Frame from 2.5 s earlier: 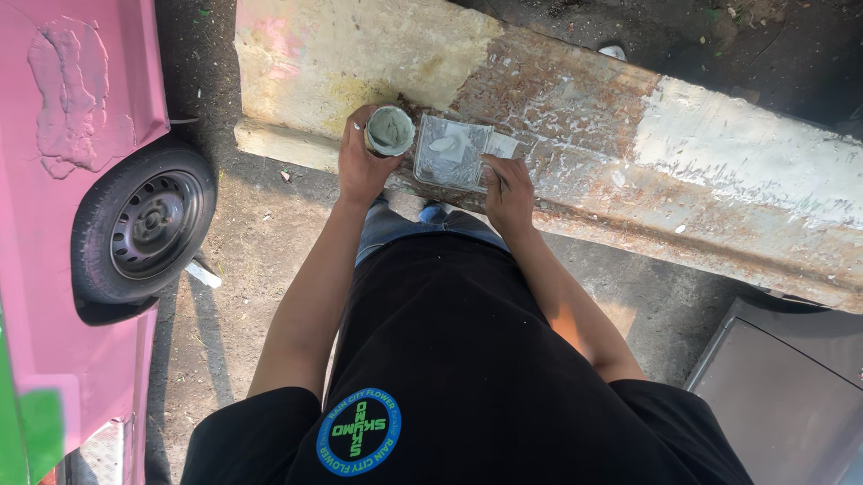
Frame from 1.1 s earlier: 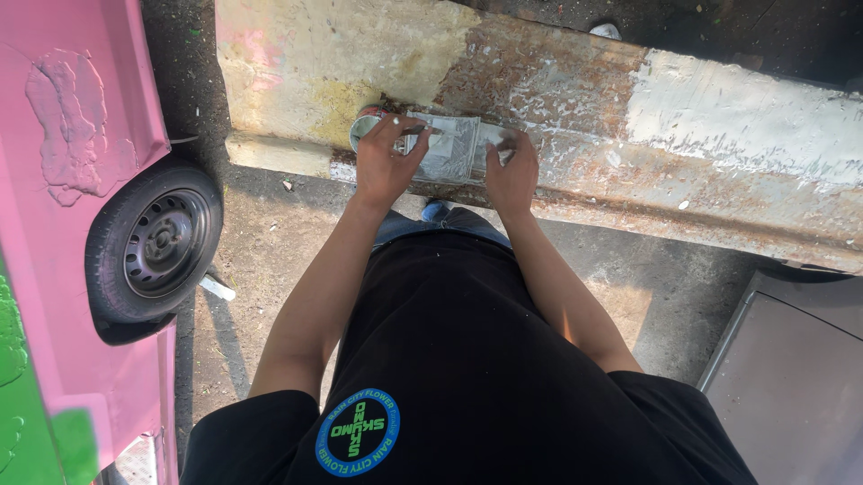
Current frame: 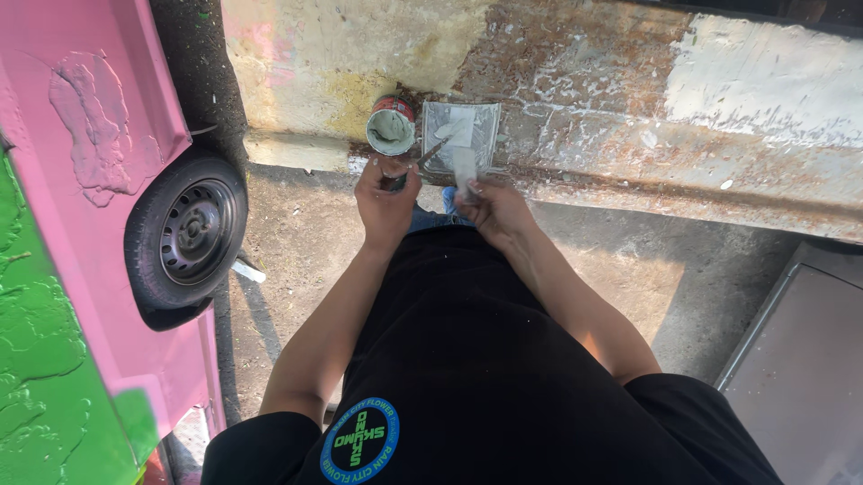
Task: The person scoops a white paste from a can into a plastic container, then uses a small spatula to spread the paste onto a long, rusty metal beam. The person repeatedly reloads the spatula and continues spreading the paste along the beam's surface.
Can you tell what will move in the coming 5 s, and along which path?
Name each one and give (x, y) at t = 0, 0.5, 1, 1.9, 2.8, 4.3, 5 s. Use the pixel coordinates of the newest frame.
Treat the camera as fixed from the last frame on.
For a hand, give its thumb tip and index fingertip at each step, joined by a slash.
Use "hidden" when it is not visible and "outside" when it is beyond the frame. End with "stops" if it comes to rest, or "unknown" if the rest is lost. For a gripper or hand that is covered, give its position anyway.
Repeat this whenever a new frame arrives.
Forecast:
clear square plastic container: (460, 137) (460, 137) (460, 137) (460, 137) (487, 129) outside outside
small flat spatula: (465, 167) (462, 155) (471, 160) (492, 140) (512, 154) (701, 161) (782, 123)
long dark-handled scoop knife: (423, 159) (424, 195) (383, 172) (360, 148) (381, 126) stops
left hand: (417, 168)/(404, 174) (433, 196)/(417, 203) (389, 174)/(372, 180) (372, 142)/(352, 138) (435, 128)/(456, 123) (680, 176)/(678, 164) (703, 89)/(681, 106)
right hand: (476, 178)/(470, 177) (469, 171)/(464, 168) (481, 160)/(479, 157) (501, 141)/(506, 140) (527, 162)/(532, 160) (712, 163)/(706, 159) (785, 146)/(793, 129)

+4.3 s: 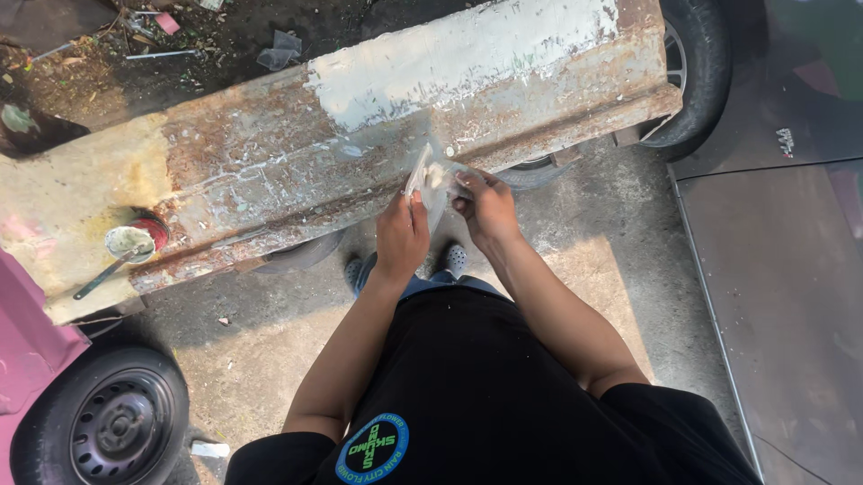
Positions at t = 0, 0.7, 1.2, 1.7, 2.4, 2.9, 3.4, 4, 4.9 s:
clear square plastic container: (427, 182) (412, 142) (420, 114) (432, 108) (444, 125) (440, 124) (440, 124) (451, 131) (444, 130)
small flat spatula: (453, 176) (457, 127) (447, 127) (471, 119) (470, 101) (471, 117) (493, 103) (480, 102) (488, 93)
left hand: (418, 197)/(420, 189) (382, 136)/(389, 151) (418, 136)/(414, 120) (399, 106)/(408, 100) (421, 119)/(429, 123) (420, 123)/(427, 127) (409, 122)/(419, 128) (434, 129)/(437, 135) (406, 127)/(419, 126)
right hand: (461, 173)/(457, 173) (472, 139)/(469, 126) (459, 122)/(452, 118) (492, 133)/(462, 118) (483, 117)/(459, 107) (486, 121)/(461, 121) (499, 111)/(476, 108) (494, 98)/(483, 90) (497, 96)/(488, 82)

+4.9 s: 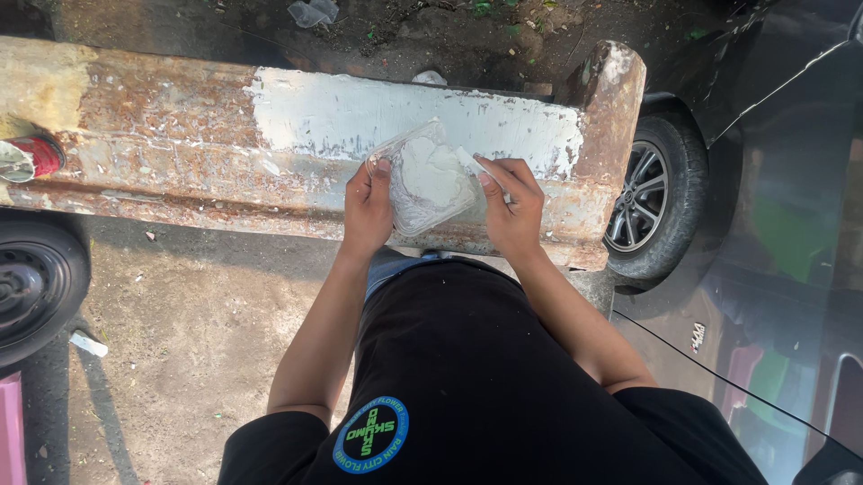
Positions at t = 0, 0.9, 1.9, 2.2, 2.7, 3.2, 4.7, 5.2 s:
clear square plastic container: (421, 178) (397, 164) (369, 198) (354, 187) (356, 178) (367, 191) (361, 196) (359, 178)
small flat spatula: (475, 166) (471, 175) (425, 171) (411, 195) (405, 187) (394, 158) (380, 214) (395, 215)
left hand: (384, 159)/(403, 161) (354, 148)/(375, 146) (331, 180)/(351, 180) (305, 170)/(330, 167) (308, 162)/(332, 161) (338, 177)/(349, 182) (329, 170)/(351, 178) (323, 169)/(347, 172)
right hand: (481, 173)/(479, 155) (483, 174)/(478, 166) (442, 179)/(433, 165) (429, 201)/(409, 186) (416, 197)/(410, 183) (416, 185)/(385, 167) (396, 226)/(368, 228) (412, 229)/(381, 213)

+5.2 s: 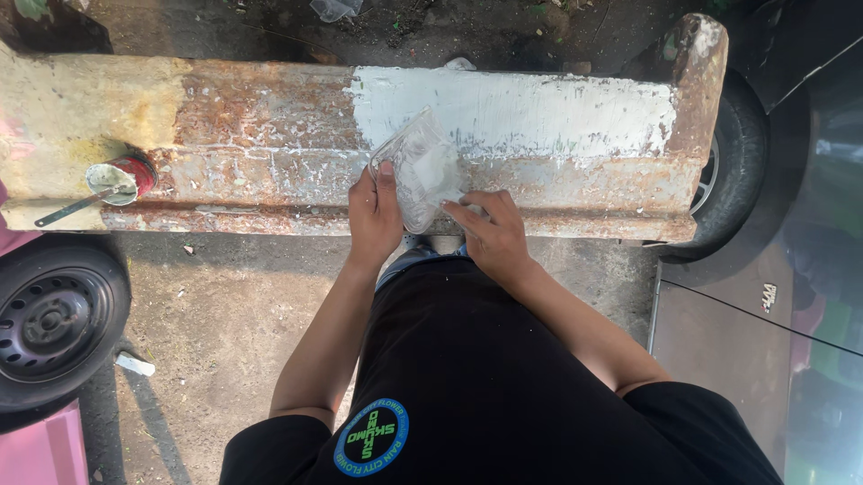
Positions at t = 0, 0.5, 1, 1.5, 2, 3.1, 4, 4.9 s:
clear square plastic container: (418, 171) (413, 168) (434, 181) (440, 175) (493, 206) (502, 161) (502, 160) (490, 156)
small flat spatula: (454, 205) (490, 174) (507, 186) (612, 179) (589, 174) (599, 181) (569, 172) (586, 161)
left hand: (385, 165)/(403, 166) (379, 171)/(392, 163) (398, 177)/(409, 168) (395, 164)/(410, 149) (452, 205)/(458, 184) (462, 150)/(472, 138) (461, 148)/(470, 136) (448, 141)/(463, 134)
right hand: (470, 218)/(443, 204) (496, 176)/(492, 162) (527, 183)/(516, 177) (622, 178)/(620, 171) (591, 198)/(582, 182) (596, 206)/(588, 187) (572, 195)/(563, 173) (589, 192)/(579, 165)

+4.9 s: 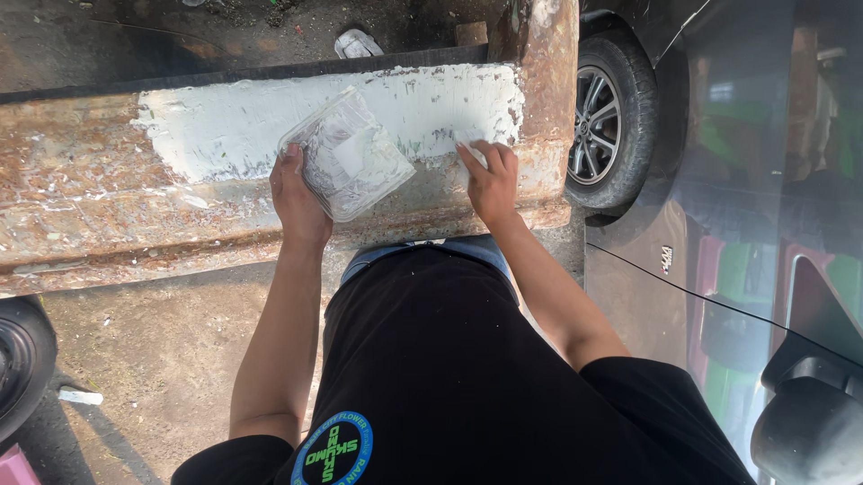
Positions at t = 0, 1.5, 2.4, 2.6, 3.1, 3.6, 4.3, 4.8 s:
clear square plastic container: (348, 154) (391, 174) (390, 164) (395, 163) (396, 169) (398, 169) (407, 164) (405, 167)
small flat spatula: (467, 140) (472, 148) (529, 100) (502, 129) (512, 86) (518, 113) (506, 115) (484, 169)
left hand: (291, 147)/(313, 133) (366, 169)/(374, 170) (357, 155)/(370, 152) (362, 152)/(373, 148) (363, 160)/(376, 158) (364, 159)/(375, 153) (374, 156)/(385, 149) (372, 160)/(384, 156)
right hand: (477, 171)/(458, 147) (491, 141)/(480, 142) (535, 113)/(534, 96) (513, 144)/(493, 127) (512, 117)/(500, 95) (521, 135)/(509, 111) (508, 132)/(497, 111) (492, 194)/(474, 175)

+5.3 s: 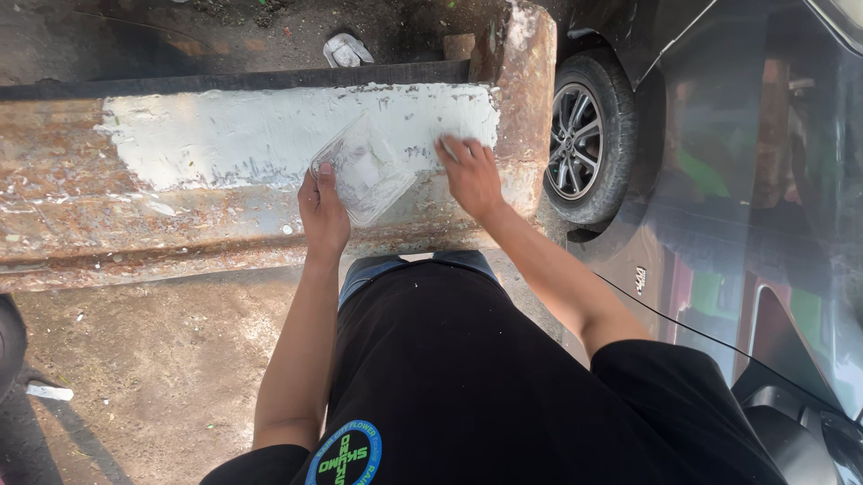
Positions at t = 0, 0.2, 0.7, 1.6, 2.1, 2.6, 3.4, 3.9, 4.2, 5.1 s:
clear square plastic container: (364, 168) (353, 171) (372, 159) (358, 157) (366, 163) (373, 164) (375, 167) (382, 161) (369, 154) (352, 165)
small flat spatula: (446, 137) (457, 190) (432, 170) (506, 112) (511, 108) (496, 166) (505, 101) (492, 188) (482, 108) (460, 147)
left hand: (323, 165)/(338, 156) (311, 167)/(328, 156) (347, 169)/(356, 146) (341, 170)/(346, 163) (349, 174)/(352, 165) (354, 172)/(361, 166) (354, 174)/(359, 165) (357, 169)/(365, 158) (341, 165)/(353, 155) (321, 174)/(336, 164)
right hand: (454, 163)/(436, 140) (461, 219)/(447, 199) (444, 165)/(439, 153) (505, 132)/(503, 113) (507, 132)/(503, 113) (494, 177)/(486, 165) (505, 126)/(493, 110) (493, 208)/(484, 194) (479, 131)/(473, 112) (461, 165)/(449, 147)

